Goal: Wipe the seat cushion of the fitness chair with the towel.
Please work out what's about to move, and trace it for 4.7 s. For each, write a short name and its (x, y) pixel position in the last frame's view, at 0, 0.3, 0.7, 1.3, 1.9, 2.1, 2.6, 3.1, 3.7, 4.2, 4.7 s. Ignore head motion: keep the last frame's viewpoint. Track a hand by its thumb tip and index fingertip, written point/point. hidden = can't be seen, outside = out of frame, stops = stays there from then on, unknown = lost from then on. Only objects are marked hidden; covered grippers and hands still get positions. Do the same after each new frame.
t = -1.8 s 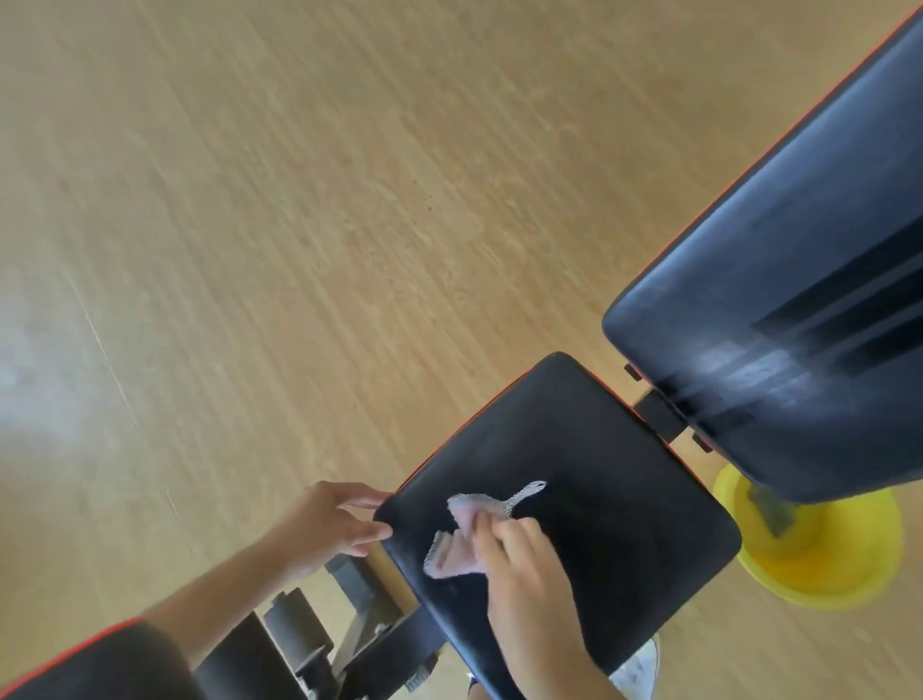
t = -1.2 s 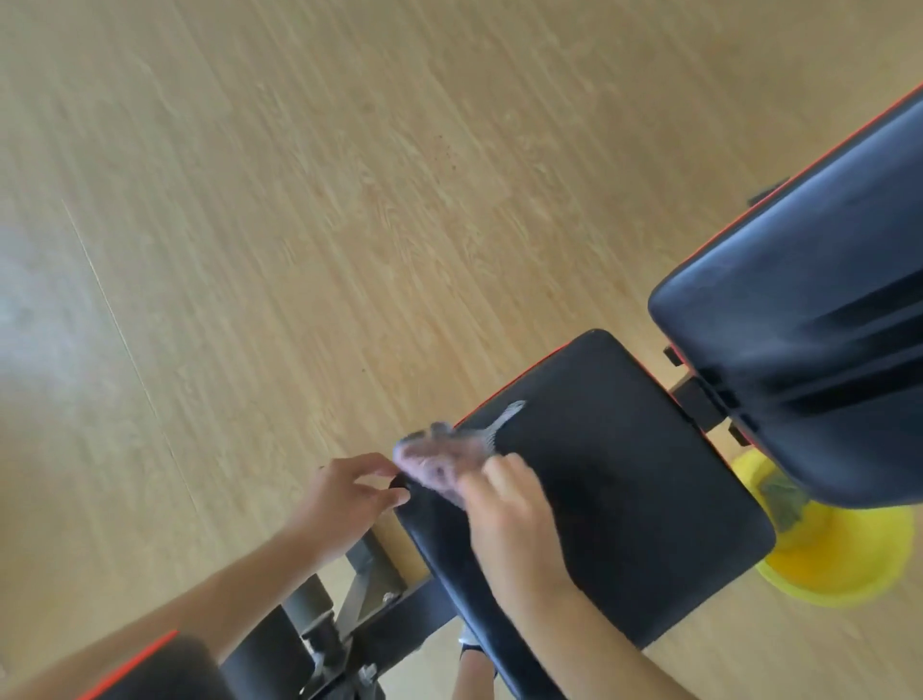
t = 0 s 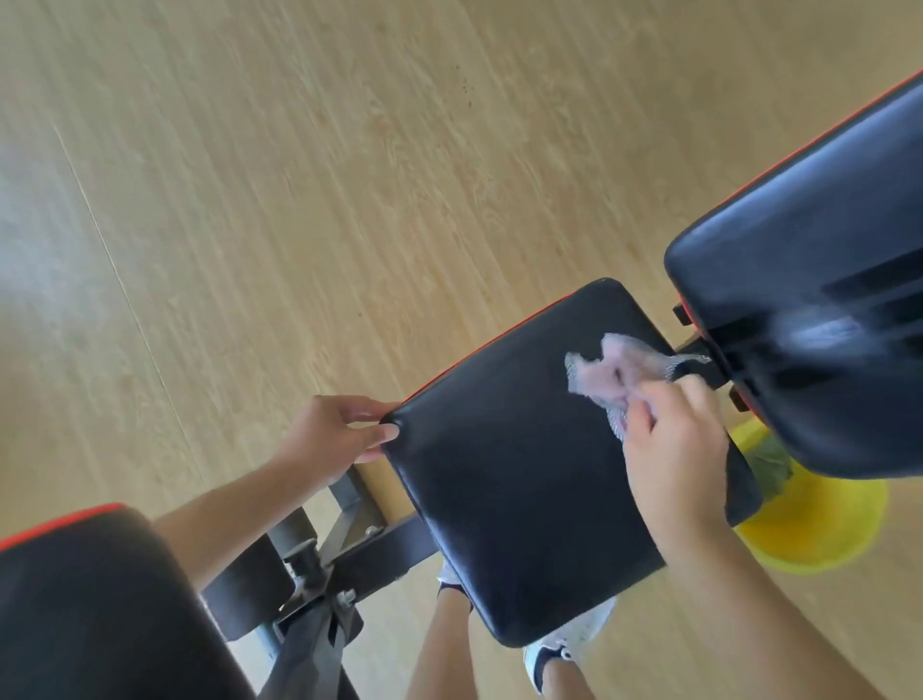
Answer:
pink towel: (617, 375) (458, 581) (484, 455) (482, 610) (604, 552) (699, 526) (625, 331) (510, 310) (407, 388) (684, 323) (751, 416)
left hand: (396, 427)/(404, 406) (393, 430)/(399, 410) (398, 434)/(405, 410) (395, 433)/(402, 412) (397, 431)/(402, 409) (400, 437)/(405, 415) (401, 438)/(408, 423) (403, 436)/(404, 421) (397, 446)/(398, 429) (401, 435)/(403, 419) (389, 424)/(392, 408)
right hand: (652, 399)/(641, 397) (506, 564)/(505, 579) (547, 465)/(528, 475) (529, 603)/(521, 618) (625, 577)/(618, 582) (708, 559)/(700, 564) (659, 373)/(649, 343) (547, 308)/(542, 315) (455, 372)/(449, 371) (712, 375)/(703, 346) (772, 508)/(765, 496)

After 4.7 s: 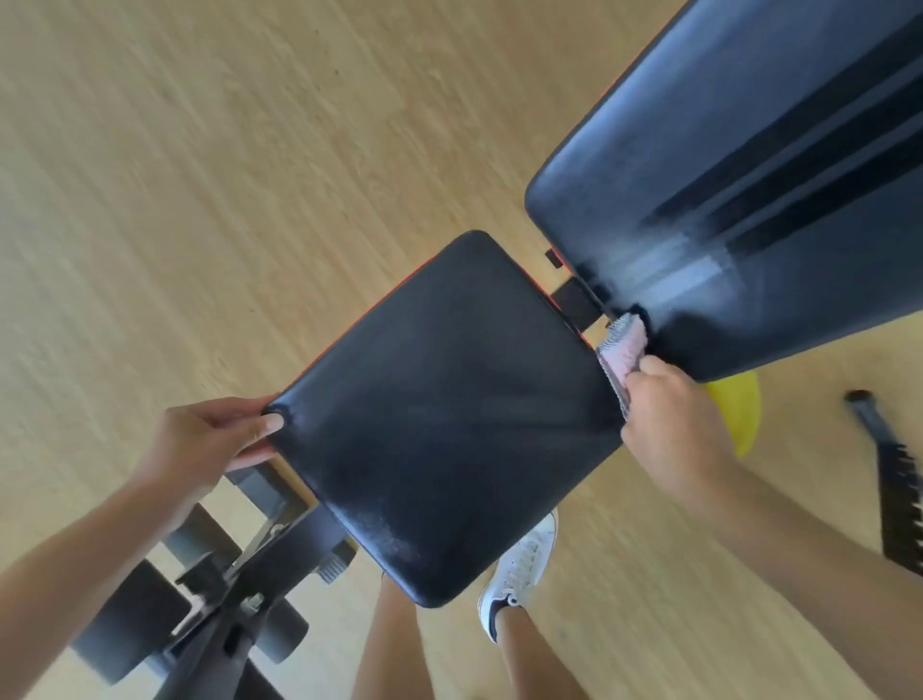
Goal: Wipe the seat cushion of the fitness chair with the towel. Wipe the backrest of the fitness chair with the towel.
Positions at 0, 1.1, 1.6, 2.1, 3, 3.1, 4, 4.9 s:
pink towel: (623, 352) (275, 585) (317, 570) (357, 555) outside outside outside outside
left hand: (276, 424)/(277, 406) (298, 430)/(300, 414) unknown
right hand: (650, 432)/(643, 423) (320, 554)/(315, 571) unknown

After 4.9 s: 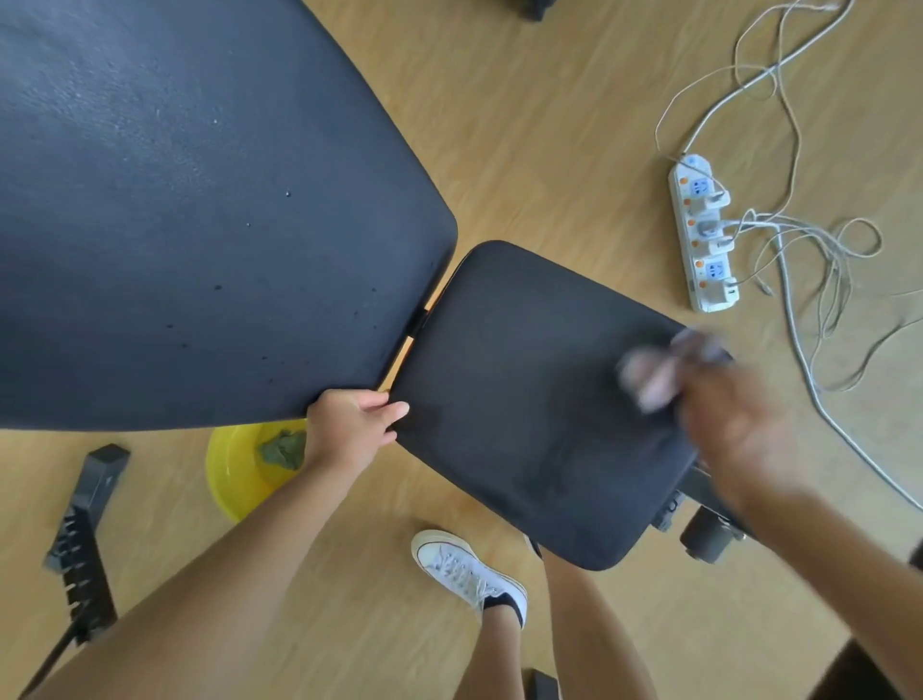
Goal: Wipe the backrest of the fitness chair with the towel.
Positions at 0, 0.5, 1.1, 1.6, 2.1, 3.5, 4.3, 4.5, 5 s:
pink towel: (663, 372) (557, 273) (373, 377) (570, 253) (707, 337) (477, 506) (419, 452) (485, 508) (671, 497)
left hand: (400, 408)/(382, 397) (401, 408)/(386, 398) (395, 409)/(388, 420) (405, 407)/(388, 398) (400, 409)/(383, 419) (408, 412)/(389, 398) (402, 403)/(382, 395) (403, 408)/(383, 401) (404, 412)/(383, 404)
right hand: (645, 458)/(609, 506) (594, 307)/(584, 307) (419, 395)/(409, 400) (589, 273)/(588, 295) (724, 354)/(718, 363) (473, 504)/(462, 505) (378, 436)/(372, 443) (484, 508)/(470, 508) (651, 497)/(662, 555)

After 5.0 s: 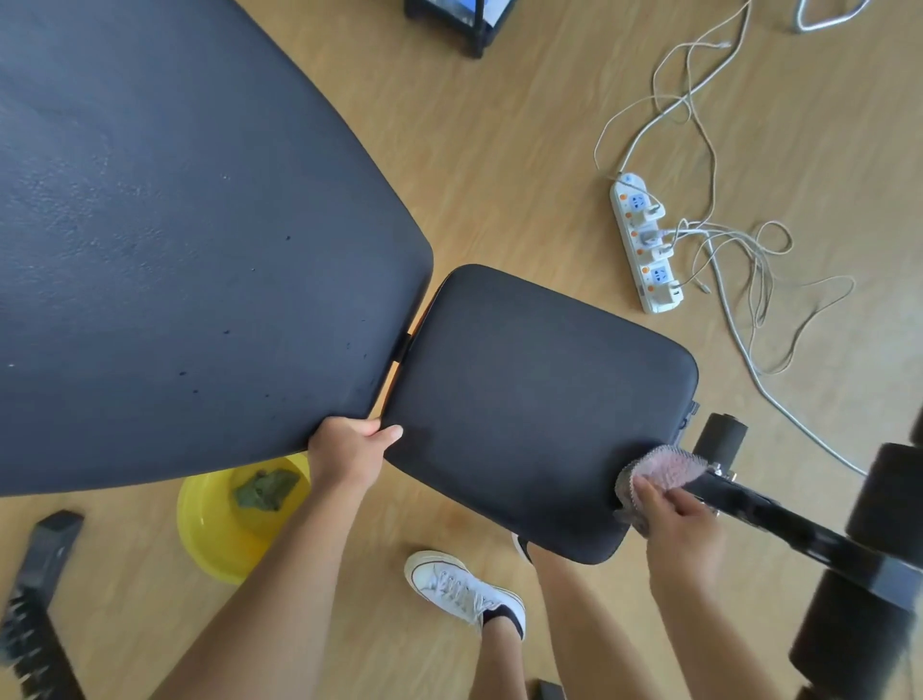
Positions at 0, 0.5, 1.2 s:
pink towel: (656, 476) (696, 410) (602, 443)
left hand: (398, 428)/(375, 423) (397, 426)/(376, 420) (388, 480)/(382, 467)
right hand: (638, 479)/(654, 531) (673, 404)/(677, 442) (587, 462)/(612, 482)

